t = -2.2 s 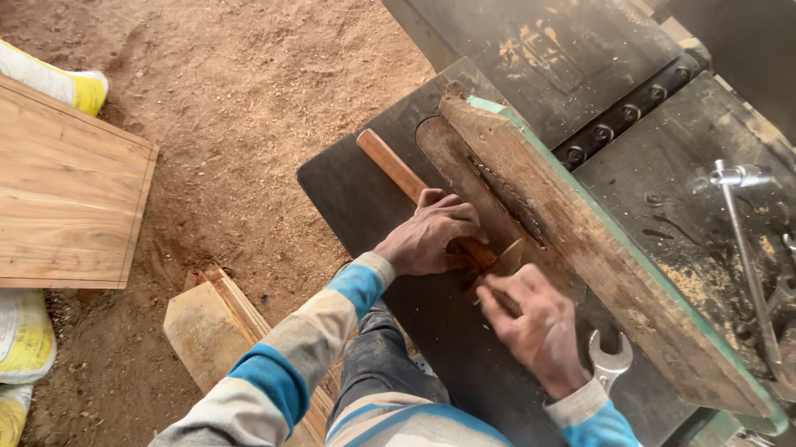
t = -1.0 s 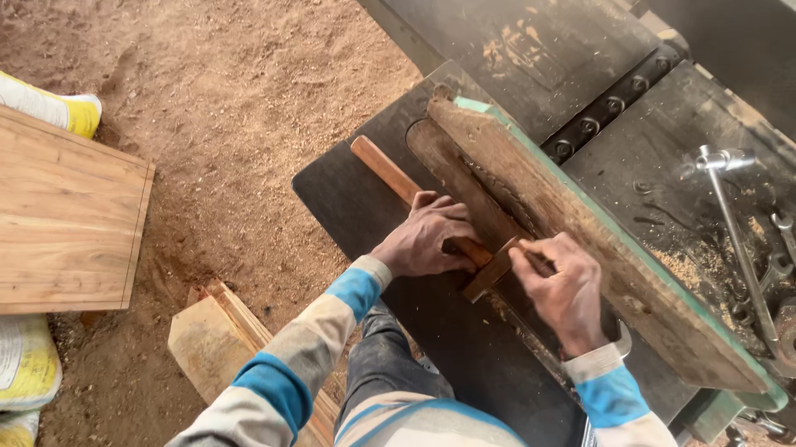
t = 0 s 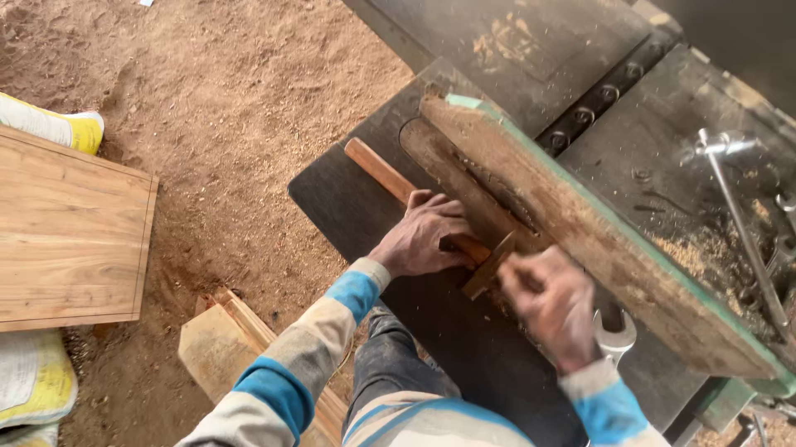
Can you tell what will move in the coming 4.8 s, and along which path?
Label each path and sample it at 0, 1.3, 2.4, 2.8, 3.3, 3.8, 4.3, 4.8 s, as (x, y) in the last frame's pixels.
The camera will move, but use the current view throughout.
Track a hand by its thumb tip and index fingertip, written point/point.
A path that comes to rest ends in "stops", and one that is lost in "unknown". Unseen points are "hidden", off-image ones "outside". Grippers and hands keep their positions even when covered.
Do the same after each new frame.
small dark abrasive piece: (526, 279) (536, 280) (528, 283) (541, 271) (527, 288) (540, 272) (521, 290) (525, 292)
right hand: (506, 267)/(512, 262) (515, 267)/(521, 258) (506, 274)/(510, 265) (519, 264)/(526, 261) (504, 283)/(509, 274) (526, 271)/(518, 242) (504, 290)/(505, 273) (508, 288)/(511, 275)

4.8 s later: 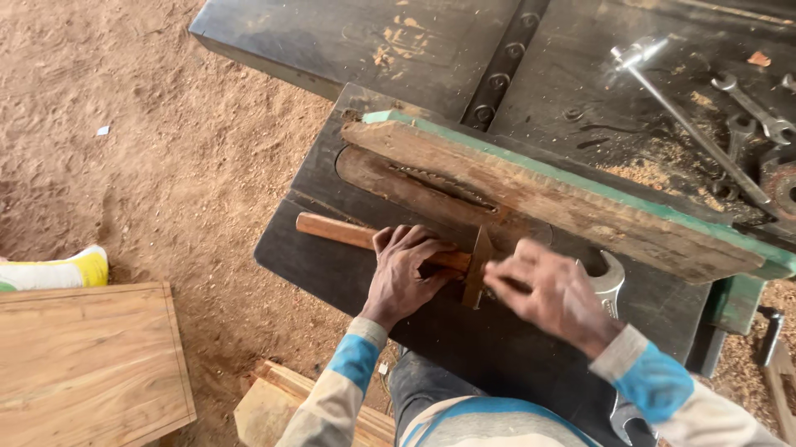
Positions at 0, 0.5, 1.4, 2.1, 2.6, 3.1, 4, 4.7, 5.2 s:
small dark abrasive piece: (511, 282) (514, 267) (516, 267) (508, 283) (518, 272) (516, 281) (514, 251) (504, 284) (510, 243)
right hand: (493, 284)/(493, 270) (498, 271)/(499, 256) (497, 269)/(495, 256) (495, 286)/(491, 275) (501, 277)/(501, 261) (501, 291)/(500, 271) (512, 250)/(514, 258) (488, 282)/(487, 272) (491, 245)/(492, 233)

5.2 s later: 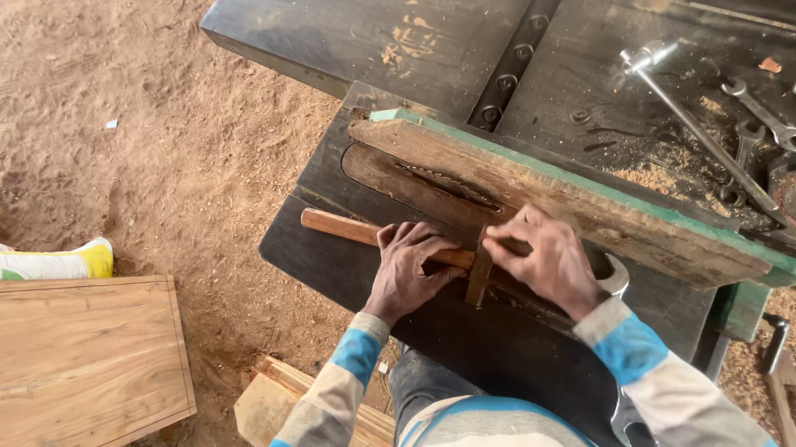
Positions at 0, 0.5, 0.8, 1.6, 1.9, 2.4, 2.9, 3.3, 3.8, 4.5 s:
small dark abrasive piece: (512, 245) (506, 240) (507, 259) (506, 275) (516, 246) (508, 271) (493, 305) (495, 301) (500, 292) (505, 286)
right hand: (494, 246)/(495, 234) (484, 245)/(488, 228) (487, 266)/(490, 248) (507, 245)/(485, 248) (497, 251)/(500, 232) (511, 243)/(490, 231) (481, 312)/(478, 293) (479, 306)/(475, 288) (520, 289)/(490, 285) (493, 276)/(490, 260)

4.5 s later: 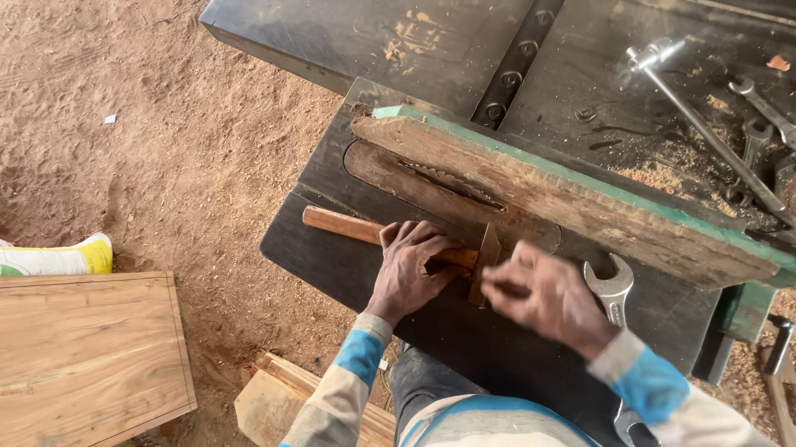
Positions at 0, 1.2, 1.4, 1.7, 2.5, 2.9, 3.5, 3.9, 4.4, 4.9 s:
wooden-handled hammer: (399, 241) (401, 238) (399, 239) (401, 240) (402, 239) (396, 270) (392, 260) (392, 249) (392, 245) (398, 240)
small dark abrasive piece: (507, 287) (505, 293) (511, 268) (504, 302) (530, 242) (558, 247) (532, 294) (505, 287) (501, 294) (519, 254)
left hand: (462, 272)/(459, 242) (461, 272)/(461, 241) (464, 274)/(459, 245) (457, 274)/(459, 243) (459, 272)/(464, 242) (468, 270)/(459, 257) (457, 288)/(448, 257) (448, 281)/(441, 252) (450, 285)/(441, 253) (456, 289)/(435, 256)
right hand: (495, 277)/(492, 261) (541, 287)/(504, 278) (491, 265)/(486, 252) (488, 310)/(487, 291) (508, 246)/(513, 232) (563, 253)/(558, 244) (509, 299)/(509, 288) (496, 264)/(496, 283) (478, 300)/(479, 292) (496, 250)/(501, 247)

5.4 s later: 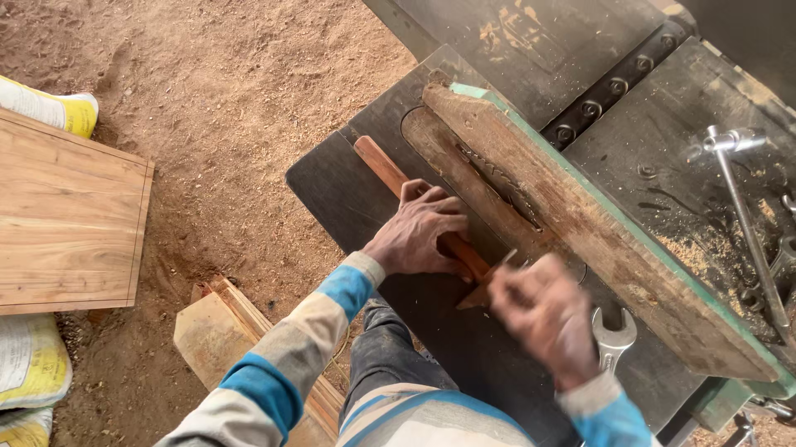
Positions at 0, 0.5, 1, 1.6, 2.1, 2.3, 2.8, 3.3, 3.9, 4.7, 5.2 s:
wooden-handled hammer: (427, 212) (426, 213) (433, 212) (434, 209) (432, 215) (435, 212) (438, 211) stops
small dark abrasive piece: (517, 296) (509, 311) (546, 271) (496, 316) (521, 301) (533, 289) (503, 314) (525, 297) (545, 286) (556, 273) (523, 313)
right hand: (531, 282)/(532, 282) (522, 302)/(497, 305) (529, 259)/(538, 261) (478, 312)/(483, 296) (506, 305)/(517, 296) (515, 278)/(516, 283) (484, 313)/(488, 298) (505, 297)/(505, 289) (540, 276)/(545, 276) (539, 266)/(547, 260) (528, 287)/(518, 286)

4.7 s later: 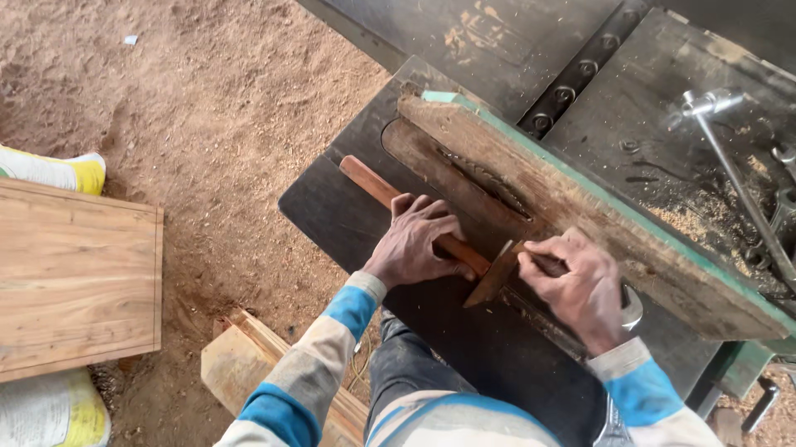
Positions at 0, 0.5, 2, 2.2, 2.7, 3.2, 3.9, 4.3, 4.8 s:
small dark abrasive piece: (545, 262) (515, 307) (526, 288) (537, 266) (535, 262) (500, 304) (536, 268) (533, 274) (515, 308)
right hand: (526, 258)/(534, 250) (515, 280)/(507, 281) (522, 290)/(507, 279) (545, 259)/(543, 263) (518, 259)/(522, 251) (497, 299)/(491, 289) (520, 262)/(527, 255) (541, 267)/(532, 259) (519, 300)/(504, 302)

